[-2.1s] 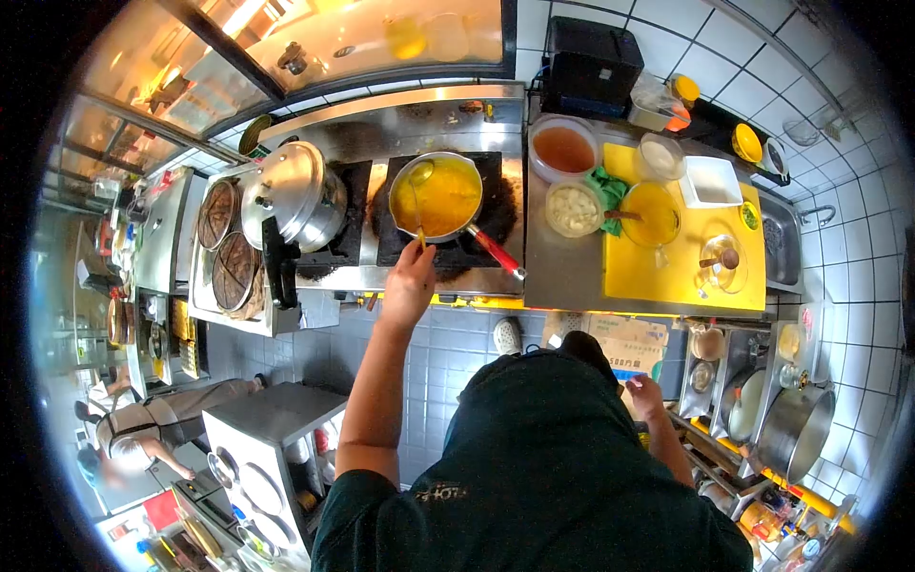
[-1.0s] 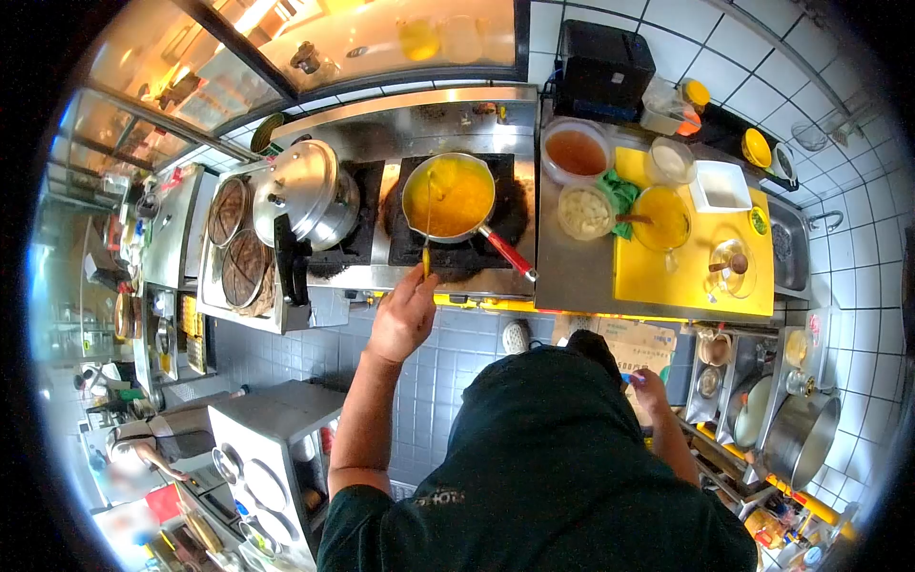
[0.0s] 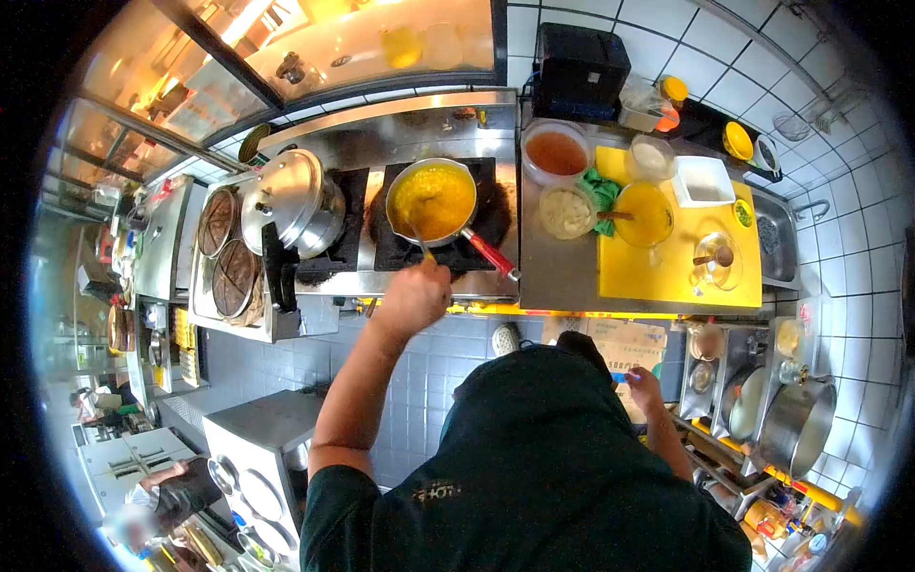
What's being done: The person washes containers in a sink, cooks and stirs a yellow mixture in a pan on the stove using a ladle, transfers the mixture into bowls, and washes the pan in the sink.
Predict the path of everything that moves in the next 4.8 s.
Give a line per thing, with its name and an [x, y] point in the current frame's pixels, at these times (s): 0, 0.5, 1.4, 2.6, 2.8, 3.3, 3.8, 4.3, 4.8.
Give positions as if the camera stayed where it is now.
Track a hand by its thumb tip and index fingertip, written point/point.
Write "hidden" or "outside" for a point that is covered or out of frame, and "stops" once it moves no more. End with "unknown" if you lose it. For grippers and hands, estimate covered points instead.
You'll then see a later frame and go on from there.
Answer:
metal ladle with yellow handle: [423, 245] [425, 259] [766, 253] [815, 325] [823, 323] [776, 238] [454, 233] [457, 242] [436, 230]
left hand: [441, 287]/[437, 285] [441, 321]/[444, 302] [809, 306]/[805, 297] [835, 340]/[832, 337] [846, 330]/[842, 327] [832, 268]/[825, 262] [495, 271]/[496, 255] [466, 298]/[474, 282] [469, 264]/[467, 261]
right hand: [625, 375]/[630, 371] [624, 387]/[628, 385] [678, 465]/[672, 467] [636, 496]/[634, 495] [644, 492]/[641, 494] [681, 457]/[677, 455] [674, 400]/[671, 402] [637, 393]/[637, 393] [651, 381]/[651, 375]

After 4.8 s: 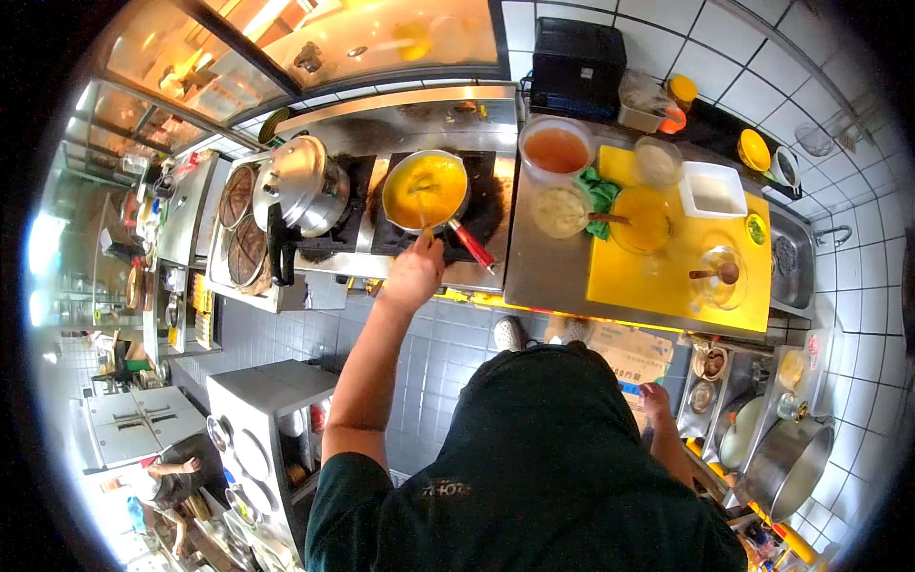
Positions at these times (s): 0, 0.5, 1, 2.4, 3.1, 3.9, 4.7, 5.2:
metal ladle with yellow handle: [423, 220] [454, 217] [454, 217] [454, 217] [454, 217] [429, 219] [433, 215] [444, 211]
left hand: [440, 255]/[438, 253] [502, 268]/[473, 240] [447, 312]/[428, 296] [438, 299]/[439, 297] [452, 305]/[429, 292] [447, 257]/[444, 251] [459, 252]/[456, 252] [456, 244]/[455, 243]
right hand: [638, 394]/[639, 388] [664, 395]/[664, 384] [668, 406]/[669, 399] [656, 397]/[653, 398] [660, 418]/[664, 412] [652, 378]/[652, 378] [656, 389]/[657, 385] [655, 385]/[656, 387]

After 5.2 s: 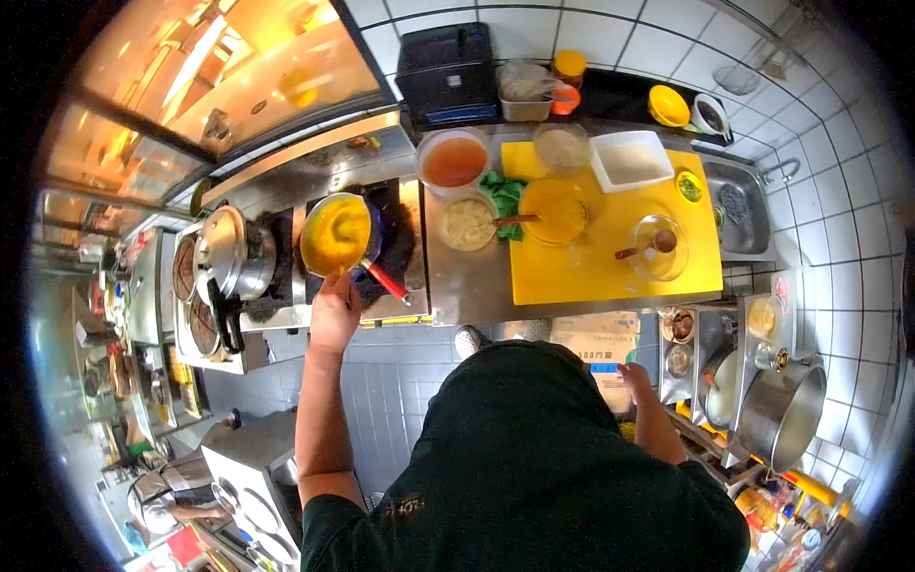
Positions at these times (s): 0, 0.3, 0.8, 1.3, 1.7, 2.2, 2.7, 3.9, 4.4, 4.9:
metal ladle with yellow handle: [342, 260] [341, 263] [353, 261] [354, 274] [351, 265] [356, 274] [337, 263] [332, 261] [329, 289] [301, 283]
left hand: [355, 291]/[354, 291] [358, 288]/[356, 289] [360, 286]/[355, 288] [369, 297]/[365, 299] [358, 292]/[355, 296] [365, 296]/[362, 293] [355, 300]/[352, 285] [345, 288]/[339, 275] [305, 305]/[310, 297] [280, 323]/[284, 311]

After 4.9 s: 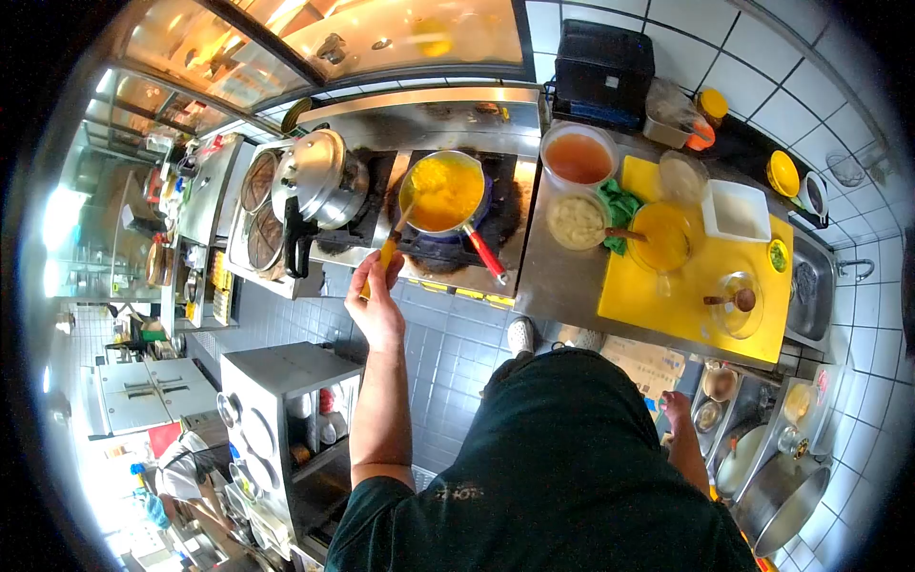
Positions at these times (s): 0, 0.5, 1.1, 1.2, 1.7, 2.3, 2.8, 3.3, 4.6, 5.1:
metal ladle with yellow handle: [397, 229] [365, 233] [424, 234] [455, 245] [460, 220] [455, 223] [458, 222] stops
left hand: [374, 264]/[380, 253] [356, 287]/[357, 272] [435, 283]/[439, 268] [460, 289]/[464, 272] [469, 260]/[465, 260] [470, 256]/[465, 254] [496, 270]/[482, 248] [474, 324]/[464, 312] [449, 292]/[450, 292] [466, 362]/[462, 359]
right hand: [663, 394]/[662, 394] [659, 404]/[659, 394] [659, 406]/[662, 396] [659, 407]/[661, 399] [654, 417]/[656, 407] [656, 412]/[659, 403] [657, 414]/[660, 404] [661, 413]/[659, 412] [664, 444]/[664, 442] unknown

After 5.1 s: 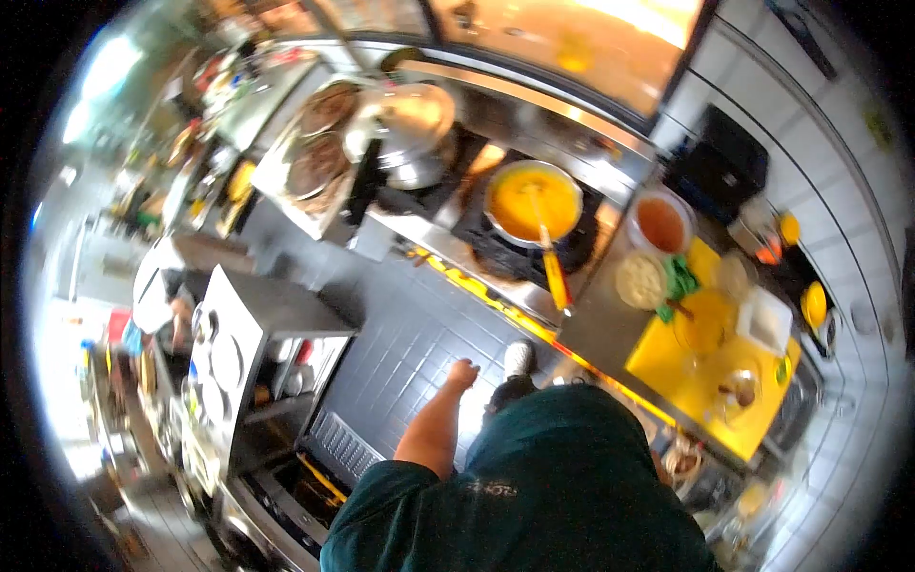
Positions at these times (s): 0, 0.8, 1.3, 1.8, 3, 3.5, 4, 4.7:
left hand: [477, 368]/[472, 363] [482, 459]/[479, 457] [481, 432]/[471, 429] [480, 433]/[470, 430] [469, 413]/[462, 406] [496, 384]/[497, 374] [514, 389]/[515, 381] [481, 420]/[481, 410]

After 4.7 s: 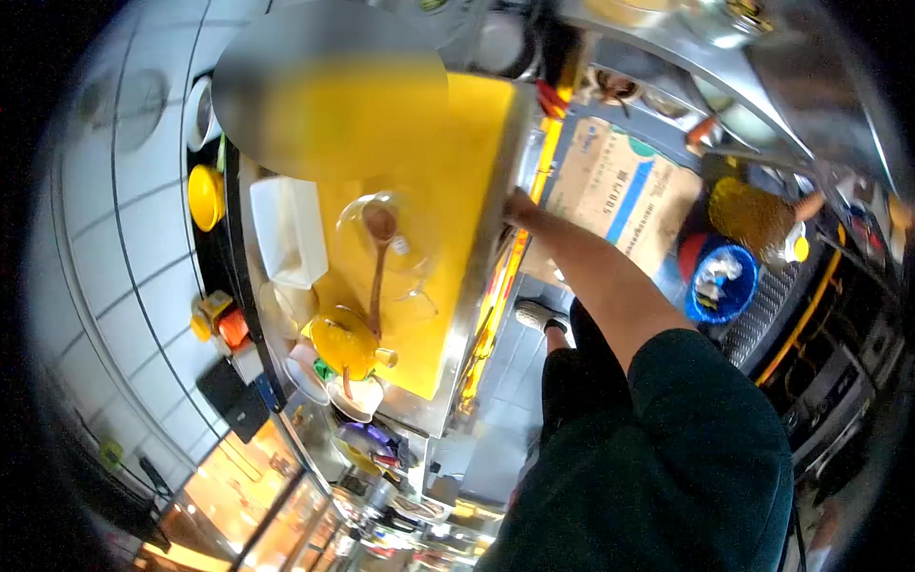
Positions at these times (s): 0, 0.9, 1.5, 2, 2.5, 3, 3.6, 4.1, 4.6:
round white plastic container: hidden hidden [576, 250] [496, 485] [517, 557] [529, 566] [530, 568] [517, 559] [518, 560]
left hand: [524, 473]/[522, 464] [568, 470]/[565, 459] [586, 474]/[587, 464] [593, 494]/[599, 482] [563, 564]/[563, 564] [526, 557]/[531, 559] outside/[529, 570] [548, 562]/[550, 561] [562, 561]/[563, 559]
right hand: [487, 201]/[493, 197] [503, 198]/[506, 190] [591, 245]/[598, 242] [500, 478]/[502, 477] [510, 553]/[511, 553] [522, 562]/[521, 561] [524, 566]/[522, 566] [511, 557]/[511, 558] [512, 558]/[512, 558]

